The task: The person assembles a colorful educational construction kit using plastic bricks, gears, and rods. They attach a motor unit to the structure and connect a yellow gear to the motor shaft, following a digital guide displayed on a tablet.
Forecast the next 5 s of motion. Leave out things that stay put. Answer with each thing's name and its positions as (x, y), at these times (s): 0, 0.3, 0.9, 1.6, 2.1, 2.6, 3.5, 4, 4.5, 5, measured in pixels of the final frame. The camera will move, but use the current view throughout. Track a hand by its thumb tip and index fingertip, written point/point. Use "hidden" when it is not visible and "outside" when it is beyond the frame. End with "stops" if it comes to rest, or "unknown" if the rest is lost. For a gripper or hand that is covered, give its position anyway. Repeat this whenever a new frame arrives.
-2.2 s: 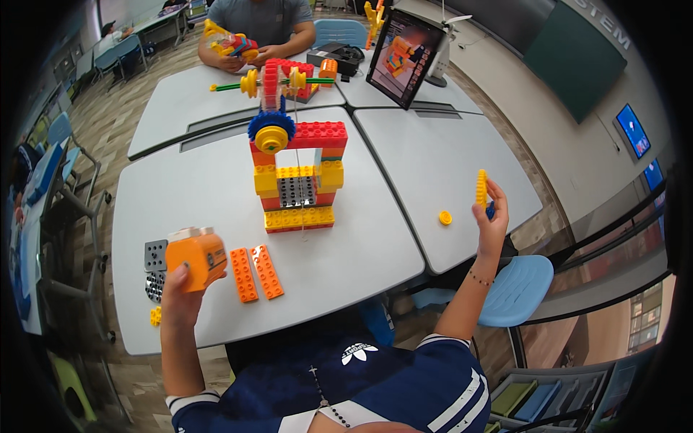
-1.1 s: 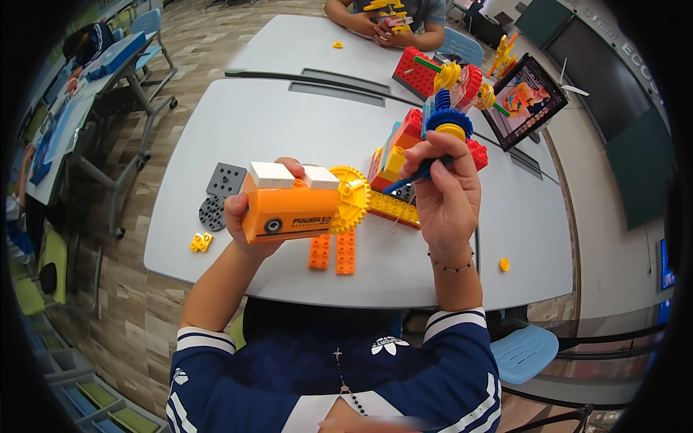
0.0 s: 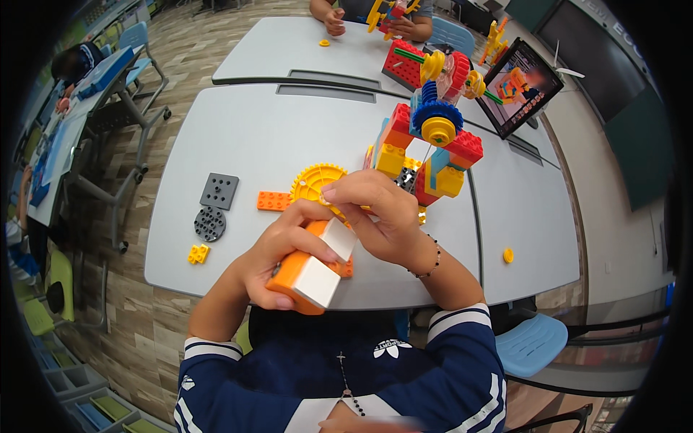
orange motor unit with white tiles: (313, 265) (324, 268) (272, 242) (268, 229) (245, 212) (262, 191) (261, 182) (256, 184) (264, 187) (281, 192)
large yellow gear: (321, 192) (322, 190) (326, 203) (324, 202) (315, 198) (370, 188) (307, 215) (304, 213) (313, 215) (330, 220)
blue axle rod: hidden hidden (334, 204) (328, 196) (324, 192) (353, 195) (285, 203) (281, 201) (289, 202) (306, 211)
left hand: (287, 312)/(331, 260) (313, 314)/(345, 269) (218, 276)/(273, 214) (206, 242)/(262, 187) (189, 218)/(236, 167) (255, 218)/(250, 152) (289, 205)/(243, 156) (277, 199)/(240, 158) (288, 204)/(248, 160) (300, 213)/(267, 164)
right hand: (338, 202)/(332, 194) (340, 201)/(331, 186) (341, 202)/(335, 188) (336, 207)/(315, 166) (330, 196)/(309, 164) (383, 187)/(368, 161) (333, 233)/(315, 218) (323, 236)/(311, 214) (312, 238)/(315, 221) (322, 232)/(330, 227)

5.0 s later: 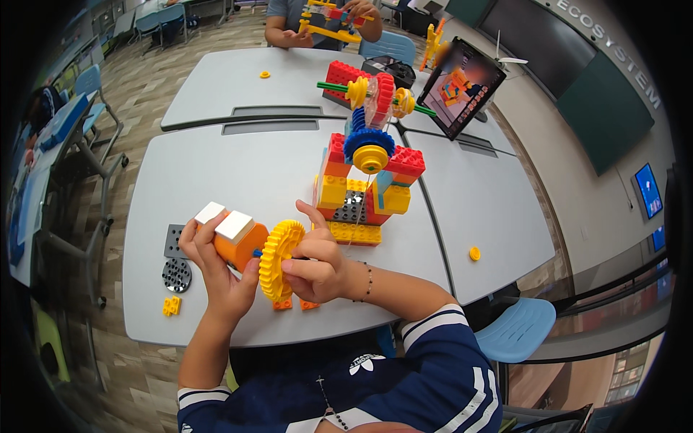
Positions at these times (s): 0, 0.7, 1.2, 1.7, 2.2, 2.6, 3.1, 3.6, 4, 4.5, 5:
orange motor unit with white tiles: (234, 238) (245, 235) (237, 224) (226, 218) (220, 214) (231, 223) (233, 225) (243, 246) (246, 238) (241, 238) (259, 241)
large yellow gear: (283, 260) (284, 251) (276, 262) (267, 266) (267, 266) (266, 270) (273, 260) (283, 242) (291, 229) (300, 225) (301, 236)
blue axle rod: (259, 254) (276, 267) (291, 277) hidden hidden hidden (289, 265) (301, 230) (299, 226) (304, 223) (311, 234)
left hand: (256, 255)/(216, 213) (256, 263)/(232, 207) (256, 246)/(233, 210) (229, 239)/(219, 212) (222, 236)/(212, 214) (242, 241)/(221, 213) (253, 253)/(227, 213) (249, 273)/(227, 211) (241, 272)/(222, 201) (209, 256)/(238, 209) (252, 270)/(243, 206)
right hand: (278, 271)/(282, 268) (285, 263)/(284, 256) (274, 277)/(281, 269) (266, 285)/(275, 277) (264, 286)/(274, 273) (266, 288)/(276, 276) (274, 272)/(281, 254) (291, 240)/(290, 224) (300, 219)/(293, 210) (309, 213)/(301, 205) (307, 234)/(310, 218)

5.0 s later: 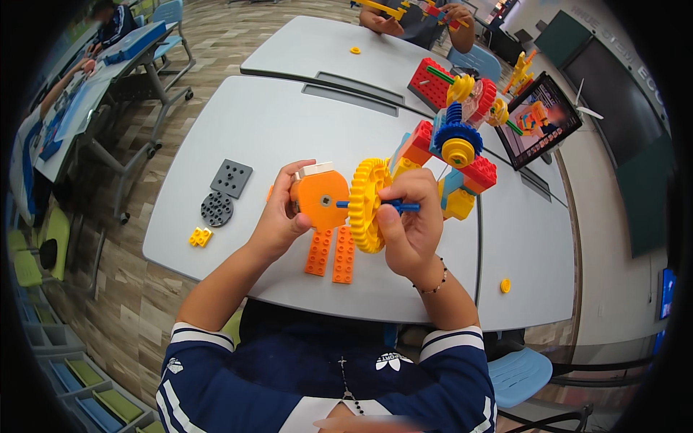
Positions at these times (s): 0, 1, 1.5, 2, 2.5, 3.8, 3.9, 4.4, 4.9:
orange motor unit with white tiles: (321, 198) (305, 180) (300, 183) (305, 185) (300, 183) (302, 204) (296, 198) (305, 210) (306, 186)
large yellow gear: (369, 205) (360, 190) (357, 194) (353, 198) (349, 198) (356, 219) (349, 214) (357, 225) (368, 211)
blue axle rod: (380, 206) (368, 192) (366, 194) (364, 201) (361, 202) (344, 216) (365, 216) (347, 222) hidden
left hand: (308, 222)/(312, 161) (336, 217)/(285, 145) (337, 221)/(282, 148) (339, 226)/(293, 152) (333, 218)/(287, 151) (287, 191)/(289, 155) (274, 188)/(276, 150) (297, 211)/(290, 160) (295, 209)/(266, 152)
right hand: (376, 204)/(384, 190) (363, 195)/(370, 183) (366, 198)/(368, 185) (361, 207)/(364, 192) (358, 209)/(360, 192) (361, 216)/(367, 195) (367, 215)/(370, 200) (367, 222)/(371, 224) (375, 205)/(353, 185)

